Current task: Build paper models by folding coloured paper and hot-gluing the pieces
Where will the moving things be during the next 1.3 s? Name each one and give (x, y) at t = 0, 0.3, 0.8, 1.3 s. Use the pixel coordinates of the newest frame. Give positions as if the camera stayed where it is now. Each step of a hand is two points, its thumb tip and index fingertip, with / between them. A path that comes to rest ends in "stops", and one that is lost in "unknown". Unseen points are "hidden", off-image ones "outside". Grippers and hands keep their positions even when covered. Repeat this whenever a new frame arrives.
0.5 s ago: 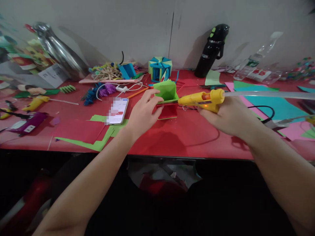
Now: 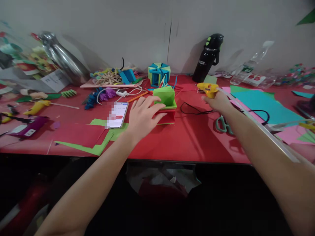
yellow hot glue gun: (209, 88) (204, 91) (202, 95) (202, 95)
left hand: (163, 113)/(163, 107) (162, 110)/(162, 112) (162, 110)/(162, 113) (160, 113)/(162, 116)
right hand: (203, 98)/(204, 93) (198, 97)/(204, 99) (197, 106)/(197, 103) (173, 114)/(172, 117)

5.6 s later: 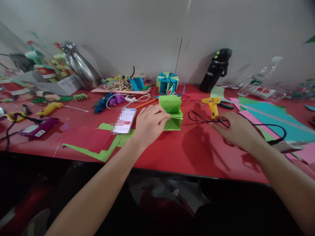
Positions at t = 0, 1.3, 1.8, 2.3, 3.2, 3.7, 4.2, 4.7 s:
yellow hot glue gun: (212, 103) (212, 103) (213, 103) (213, 106) (215, 115) (209, 116) (206, 115) (207, 115)
green and red folded paper wheel: (171, 113) (176, 113) (177, 115) (170, 112) (171, 111) stops
left hand: (169, 116)/(169, 118) (174, 122)/(173, 113) (162, 117)/(168, 113) (159, 116)/(163, 113) (160, 115)/(164, 110) stops
right hand: (210, 122)/(213, 119) (182, 127)/(182, 129) (216, 106)/(218, 109) unknown

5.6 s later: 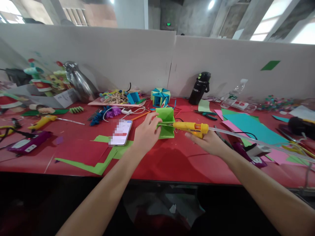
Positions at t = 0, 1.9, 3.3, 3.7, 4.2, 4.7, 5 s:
yellow hot glue gun: (194, 128) (199, 114) stops
left hand: (157, 126)/(160, 123) (159, 126)/(161, 126) (163, 129)/(166, 128) (161, 129)/(165, 130) (161, 130)/(163, 132) (159, 129)/(162, 130) (151, 127)/(153, 126)
right hand: (187, 135)/(186, 136) (198, 129)/(206, 123) (174, 128)/(173, 130) (172, 131)/(172, 129) (172, 132)/(171, 132) (172, 135)/(173, 121) (186, 127)/(186, 119)

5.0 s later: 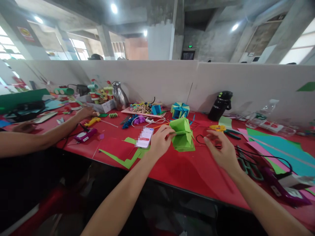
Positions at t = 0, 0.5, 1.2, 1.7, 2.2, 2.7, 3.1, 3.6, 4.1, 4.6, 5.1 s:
green and red folded paper wheel: (183, 134) (184, 138) (191, 135) (184, 136) (183, 136) (184, 138) (189, 138) (184, 137) (187, 142) (190, 141) (189, 141)
left hand: (174, 134)/(176, 134) (172, 137)/(170, 138) (173, 139)/(168, 129) (180, 139)/(175, 134) (178, 138)/(174, 134) (180, 139)/(174, 134) (180, 139)/(173, 134) (180, 140)/(173, 134) (183, 141)/(175, 135) (186, 145)/(178, 138) (185, 144)/(176, 136)
right hand: (205, 139)/(206, 132) (205, 146)/(203, 139) (211, 148)/(210, 150) (204, 151)/(201, 152) (202, 150)/(200, 151) (207, 142)/(206, 135) (204, 143)/(206, 137) (202, 145)/(204, 137) (201, 145)/(203, 137) (201, 145)/(204, 135) (200, 145)/(202, 137)

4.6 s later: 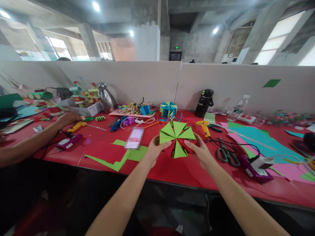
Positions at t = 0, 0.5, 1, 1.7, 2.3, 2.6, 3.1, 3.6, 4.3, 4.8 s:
green and red folded paper wheel: (176, 138) (175, 138) (173, 138) (174, 139) (175, 133) (164, 130) (180, 133) (190, 127) (170, 122) (185, 106)
left hand: (172, 142)/(165, 136) (171, 142)/(164, 134) (168, 139)/(161, 133) (167, 138)/(159, 131) (170, 140)/(164, 137) (158, 136)/(158, 137) (165, 138)/(162, 134) (156, 141)/(156, 131) (166, 131)/(165, 131) (185, 107)/(184, 105)
right hand: (185, 140)/(189, 132) (184, 141)/(186, 134) (183, 142)/(184, 136) (180, 147)/(183, 134) (184, 141)/(186, 136) (184, 142)/(185, 139) (188, 139)/(189, 138) (199, 134)/(199, 133) (196, 147)/(194, 147) (188, 168)/(186, 169)

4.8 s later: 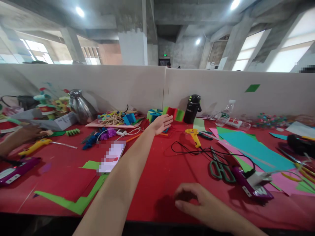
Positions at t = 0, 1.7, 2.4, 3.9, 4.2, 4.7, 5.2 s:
left hand: (172, 116)/(171, 113) (142, 193)/(144, 204) (144, 181)/(147, 175) (148, 182)/(154, 181) (151, 178)/(156, 175) (154, 174)/(157, 171) (163, 160)/(162, 157)

